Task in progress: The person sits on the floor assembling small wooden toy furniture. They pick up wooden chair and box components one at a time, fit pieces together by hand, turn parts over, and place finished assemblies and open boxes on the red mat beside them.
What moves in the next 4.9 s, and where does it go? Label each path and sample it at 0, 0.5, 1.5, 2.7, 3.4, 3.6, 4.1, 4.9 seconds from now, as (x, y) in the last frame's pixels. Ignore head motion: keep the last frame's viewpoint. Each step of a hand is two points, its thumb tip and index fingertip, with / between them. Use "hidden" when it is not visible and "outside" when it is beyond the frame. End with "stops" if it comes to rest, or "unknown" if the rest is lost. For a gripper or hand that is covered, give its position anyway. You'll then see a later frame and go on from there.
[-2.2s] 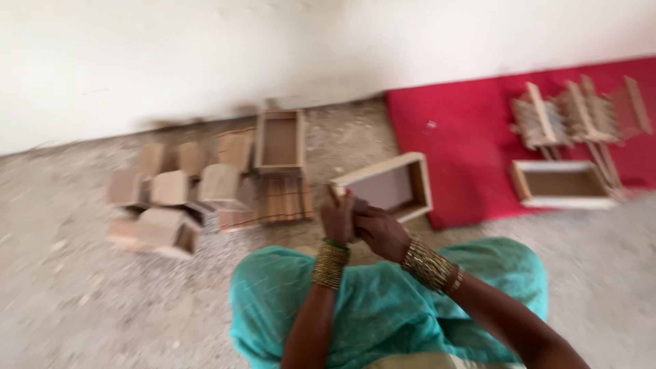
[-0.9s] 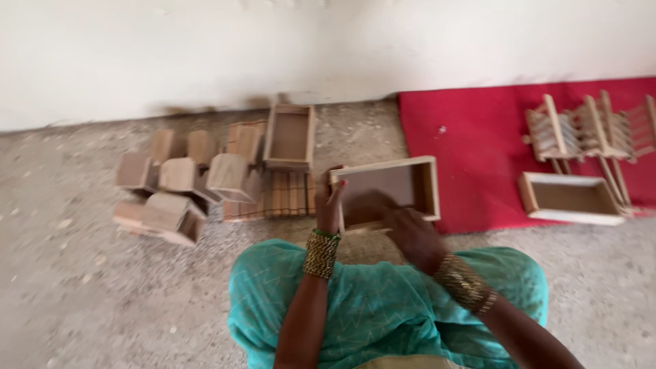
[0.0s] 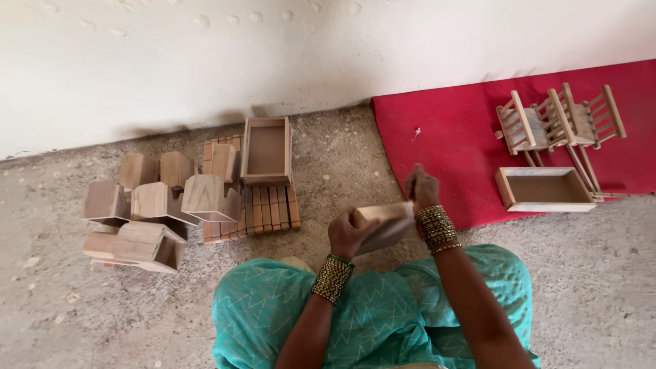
shallow rectangular wooden tray: (382, 225) (363, 226) (390, 212) (332, 180) (337, 176) (337, 180) (339, 188) (341, 191)
small crumpled brown sandpaper piece: hidden (394, 218) hidden (331, 180) (330, 183) (331, 185) (335, 190) (340, 198)
left hand: (378, 220)/(359, 216) (330, 201)/(342, 206) (333, 209)/(350, 207) (287, 207)/(302, 190) (292, 205)/(305, 191) (290, 205)/(307, 192) (292, 209)/(309, 198) (295, 210)/(311, 199)
right hand: (415, 163)/(410, 183) (402, 191)/(398, 206) (366, 211)/(365, 215) (365, 201)/(368, 175) (330, 184)/(333, 181) (329, 189)/(329, 185) (337, 203)/(334, 189) (350, 197)/(340, 195)

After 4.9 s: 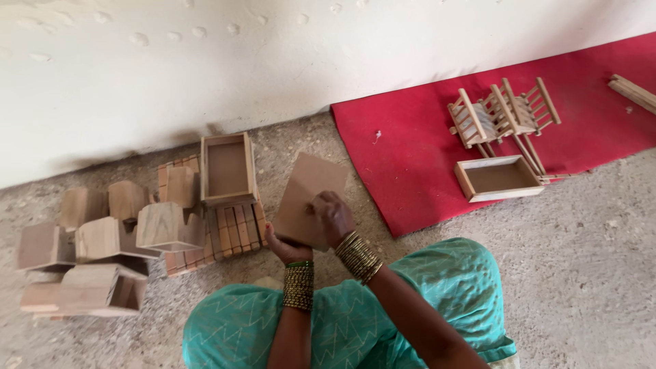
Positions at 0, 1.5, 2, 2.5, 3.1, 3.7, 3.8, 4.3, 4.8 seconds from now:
shallow rectangular wooden tray: (311, 201) (319, 196) (323, 197) (327, 204) (311, 199) (310, 189) (311, 188) (296, 192) (303, 194)
small crumpled brown sandpaper piece: (311, 208) hidden hidden hidden (343, 181) (278, 202) (275, 209) hidden hidden
left hand: (265, 226)/(281, 212) (279, 221)/(291, 207) (281, 217)/(290, 222) (294, 218)/(298, 239) (264, 225)/(282, 210) (265, 222)/(277, 195) (261, 222)/(268, 195) (254, 226)/(273, 203) (260, 222)/(282, 196)
right hand: (321, 206)/(310, 206) (328, 176)/(317, 174) (320, 182)/(318, 181) (344, 165)/(342, 174) (351, 174)/(344, 165) (290, 188)/(271, 186) (278, 198)/(264, 190) (291, 257)/(279, 214) (286, 236)/(277, 201)

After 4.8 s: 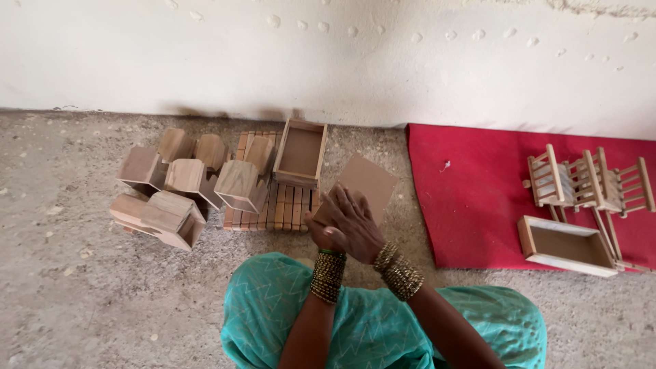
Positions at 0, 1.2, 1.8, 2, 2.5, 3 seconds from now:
small crumpled brown sandpaper piece: hidden (343, 183) (353, 187) (355, 192) hidden hidden
left hand: (308, 211)/(334, 193) (300, 211)/(318, 196) (301, 212)/(323, 196) stops
right hand: (330, 230)/(331, 195) (345, 198)/(350, 162) (351, 221)/(355, 185) (367, 211)/(364, 190) (365, 193)/(356, 180) (341, 205)/(355, 169)

